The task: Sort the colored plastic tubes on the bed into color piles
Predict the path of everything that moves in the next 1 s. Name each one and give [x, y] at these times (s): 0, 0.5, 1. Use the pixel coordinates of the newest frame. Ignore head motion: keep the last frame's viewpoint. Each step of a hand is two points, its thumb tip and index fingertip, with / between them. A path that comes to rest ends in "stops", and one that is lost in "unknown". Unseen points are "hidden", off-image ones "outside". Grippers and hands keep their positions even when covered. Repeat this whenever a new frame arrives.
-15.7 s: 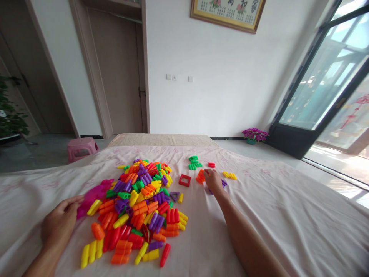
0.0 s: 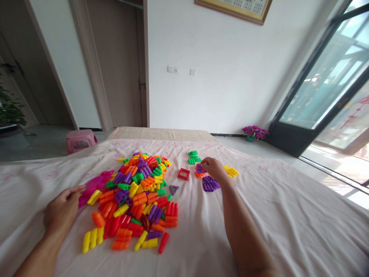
purple tube block: [201, 168] [216, 178] hidden
right hand: [203, 165]/[201, 166] [218, 176]/[216, 176] [198, 183]/[195, 182]

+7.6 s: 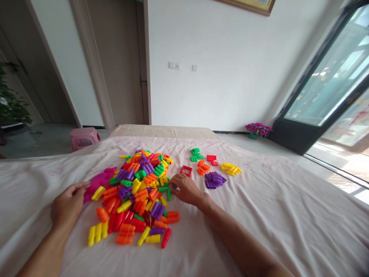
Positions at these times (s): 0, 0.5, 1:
green tube piece: [163, 189] [164, 188] [167, 182]
right hand: [174, 189]/[170, 187] [165, 195]/[164, 185] [170, 182]/[169, 181]

